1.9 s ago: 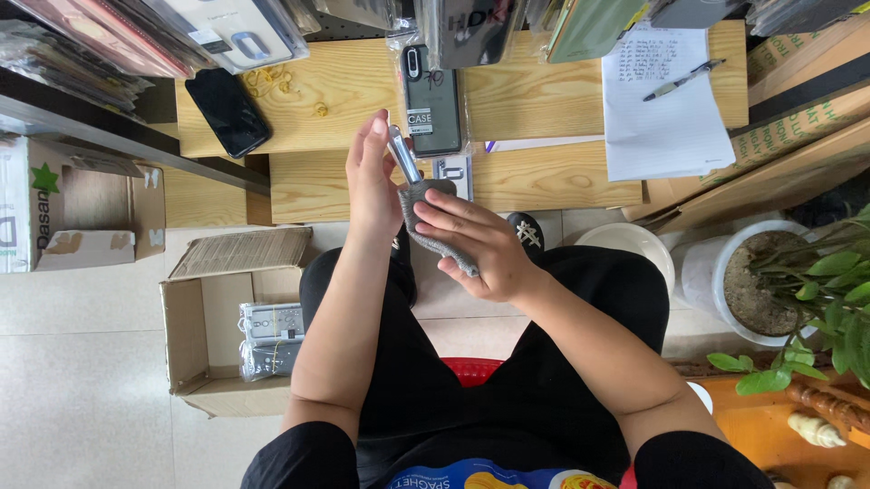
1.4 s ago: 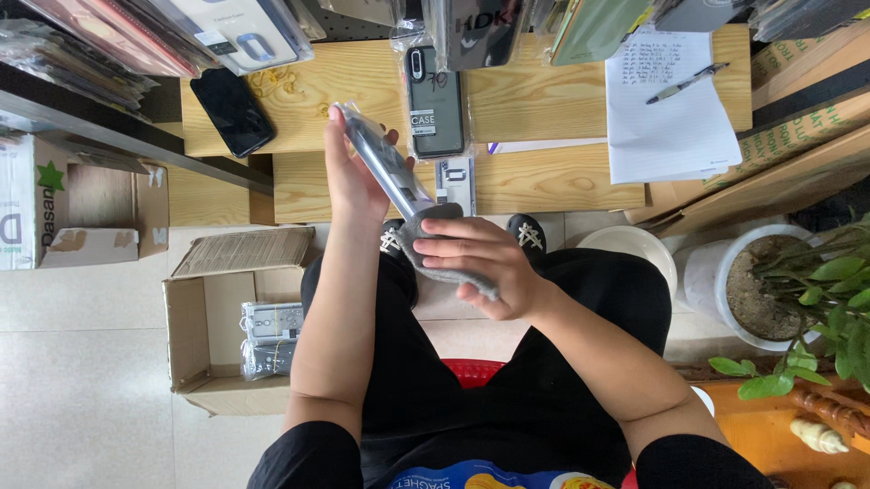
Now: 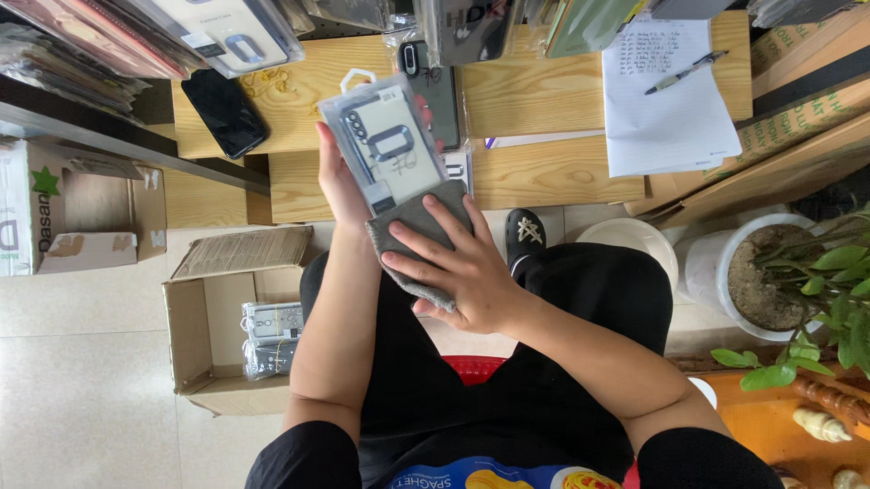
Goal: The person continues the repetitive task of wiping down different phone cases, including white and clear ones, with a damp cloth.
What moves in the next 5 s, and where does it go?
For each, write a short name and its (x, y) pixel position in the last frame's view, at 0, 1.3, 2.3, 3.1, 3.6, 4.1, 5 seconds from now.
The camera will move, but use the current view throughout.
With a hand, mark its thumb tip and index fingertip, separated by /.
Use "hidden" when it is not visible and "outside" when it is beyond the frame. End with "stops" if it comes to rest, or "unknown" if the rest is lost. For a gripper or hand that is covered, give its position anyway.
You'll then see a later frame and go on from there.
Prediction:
grey cloth: (421, 244) (476, 198) (476, 220) (551, 163) (514, 189) (492, 189) (507, 159)
phone case in clear box with white back: (391, 163) (372, 154) (411, 148) (486, 201) (472, 188) (469, 182) (477, 180)
left hand: (325, 130)/(389, 95) (292, 150)/(337, 135) (368, 137)/(384, 126) (451, 162)/(446, 112) (509, 207)/(434, 117) (495, 220)/(452, 116) (505, 246)/(466, 126)
right hand: (414, 317)/(382, 266) (480, 218)/(474, 186) (496, 253)/(467, 206) (563, 196)/(540, 140) (534, 209)/(504, 165) (516, 217)/(481, 164) (500, 176)/(492, 122)

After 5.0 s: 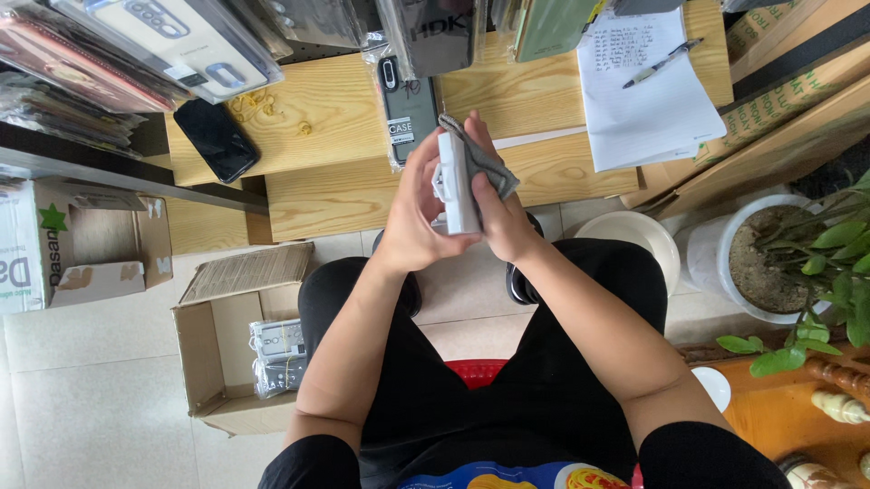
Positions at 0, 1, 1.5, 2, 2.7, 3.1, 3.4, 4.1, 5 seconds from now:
grey cloth: (483, 163) (461, 155) (419, 216) (470, 155) (414, 223) (407, 251) (418, 232) (520, 167) (415, 213)
phone case in clear box with white back: (455, 186) (437, 216) (350, 168) (458, 223) (417, 197) (386, 186) (376, 179) (420, 201) (397, 187)
left hand: (488, 248)/(440, 134) (385, 178)/(441, 150) (295, 156)/(340, 104) (446, 183)/(466, 161) (356, 140)/(439, 133) (317, 142)/(383, 124) (314, 139)/(361, 116) (367, 132)/(415, 122) (333, 139)/(394, 116)
right hand: (477, 180)/(466, 128) (458, 215)/(443, 157) (426, 272)/(396, 231) (483, 216)/(463, 142) (407, 305)/(370, 254) (406, 335)/(365, 290) (430, 308)/(392, 271) (524, 145)/(535, 115) (416, 281)/(381, 232)

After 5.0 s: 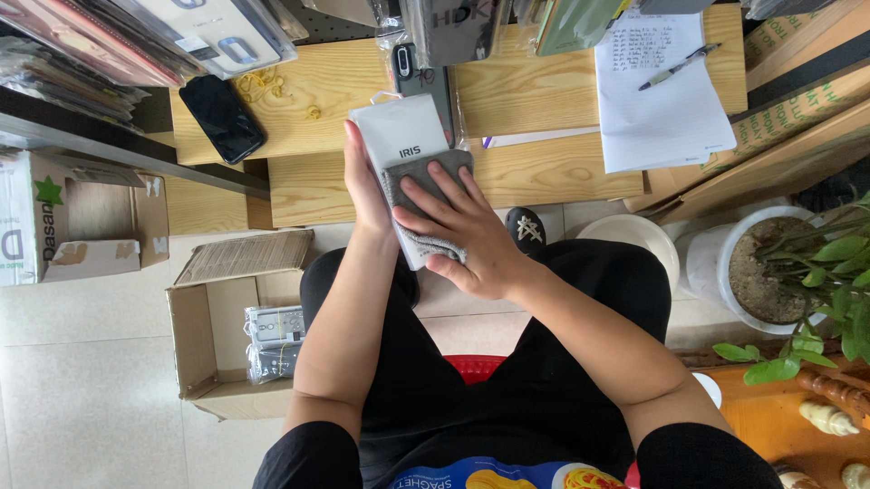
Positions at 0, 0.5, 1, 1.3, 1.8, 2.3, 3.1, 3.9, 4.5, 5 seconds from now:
grey cloth: (430, 204) (452, 224) (439, 201) (463, 175) (458, 185) (447, 218) (461, 192) (449, 183) (446, 186) (459, 174)
phone case in clear box with white back: (411, 177) (360, 158) (382, 158) (379, 160) (374, 162) (373, 160) (377, 163) (455, 197) (466, 224) (463, 219)
left hand: (349, 124)/(411, 104) (282, 123)/(318, 114) (301, 131)/(343, 129) (297, 160)/(341, 143) (297, 166)/(338, 139) (284, 160)/(318, 138) (310, 123)/(345, 110) (409, 142)/(454, 126) (395, 135)/(467, 121) (412, 151)/(466, 121)
right hand: (427, 273)/(393, 222) (484, 234)/(427, 217) (441, 272)/(416, 206) (463, 224)/(450, 172) (462, 238)/(446, 176) (473, 264)/(439, 197) (479, 259)/(437, 195) (439, 264)/(415, 196) (446, 247)/(421, 186) (457, 220)/(440, 164)

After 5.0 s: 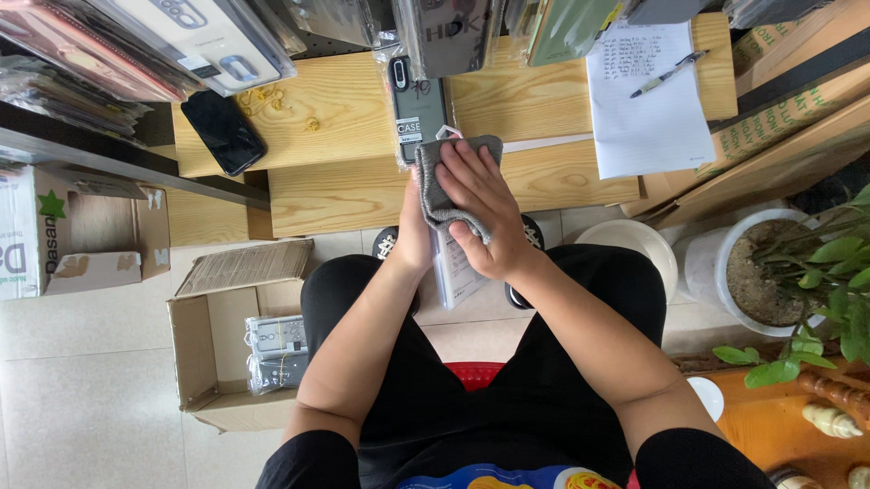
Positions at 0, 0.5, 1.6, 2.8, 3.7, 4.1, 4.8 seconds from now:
grey cloth: (453, 185) (461, 173) (453, 183) (501, 143) (493, 158) (493, 177) (533, 164)
phone case in clear box with white back: (458, 228) (471, 237) (395, 177) (471, 177) (440, 176) (429, 166) (471, 224)
left hand: (407, 162)/(460, 132) (433, 190)/(466, 145) (330, 156)/(345, 115) (506, 232)/(473, 145) (488, 215)/(460, 143) (471, 196)/(421, 128) (441, 170)/(482, 178)
right hand: (452, 230)/(435, 175) (464, 202)/(452, 153) (454, 200)/(451, 161) (509, 176)/(496, 130) (488, 178)/(479, 144) (488, 180)/(479, 153) (499, 167)/(512, 139)

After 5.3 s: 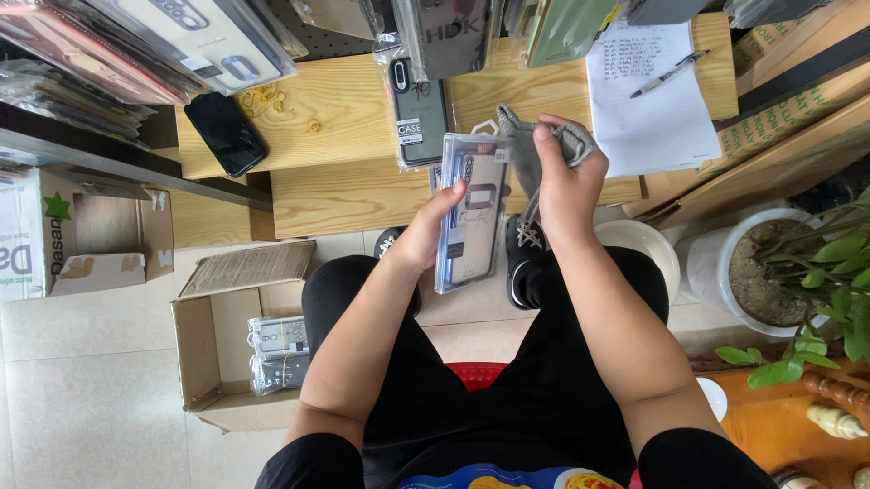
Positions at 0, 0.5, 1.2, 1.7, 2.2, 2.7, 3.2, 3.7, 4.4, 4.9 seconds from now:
grey cloth: (538, 152) (505, 144) (429, 219) (418, 243) (409, 281) (462, 213) (479, 178) (538, 146) (561, 182) (580, 191)
phone case in clear box with white back: (470, 211) (466, 226) (402, 164) (356, 158) (418, 113) (435, 124) stops
phone case in clear box with white back: (436, 181) (436, 181) (436, 181) (436, 181) (436, 181) (436, 181) (440, 182) (442, 182) (431, 199) (505, 259)
left hand: (471, 187)/(489, 177) (474, 194)/(495, 172) (341, 146)/(431, 131) (299, 129)/(348, 129) (406, 105)/(399, 90) (408, 93)/(400, 84) (450, 140)/(448, 147) (478, 212)/(468, 205) (466, 221)/(416, 184) (532, 283)/(487, 243)
right hand: (541, 135)/(544, 125) (485, 200)/(477, 149) (402, 294)/(381, 250) (419, 272)/(398, 254) (405, 290)/(404, 282) (479, 184)/(498, 209) (489, 156)/(488, 163) (586, 113)/(563, 118) (636, 154)/(608, 142) (640, 171)/(619, 155)

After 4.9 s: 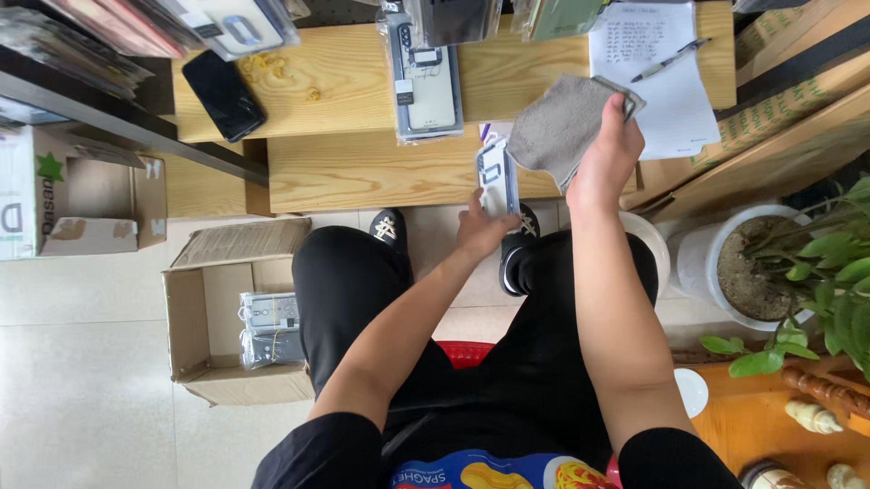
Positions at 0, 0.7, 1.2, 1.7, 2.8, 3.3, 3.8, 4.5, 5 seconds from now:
grey cloth: (567, 126) (556, 250) (552, 251) hidden (505, 280) (490, 316) (473, 354) (576, 338) (573, 332)
phone case in clear box with white back: (496, 181) (516, 248) (520, 259) (507, 264) (492, 344) (499, 386) (425, 305) (528, 384) (534, 387)
left hand: (520, 227)/(481, 194) (564, 372)/(550, 313) unknown
right hand: (619, 103)/(603, 95) (546, 244)/(525, 253) (546, 248)/(535, 253) (532, 242)/(522, 252) (498, 327)/(485, 284) (456, 389)/(440, 329) (484, 431)/(443, 382) (626, 402)/(557, 283) (635, 377)/(561, 280)

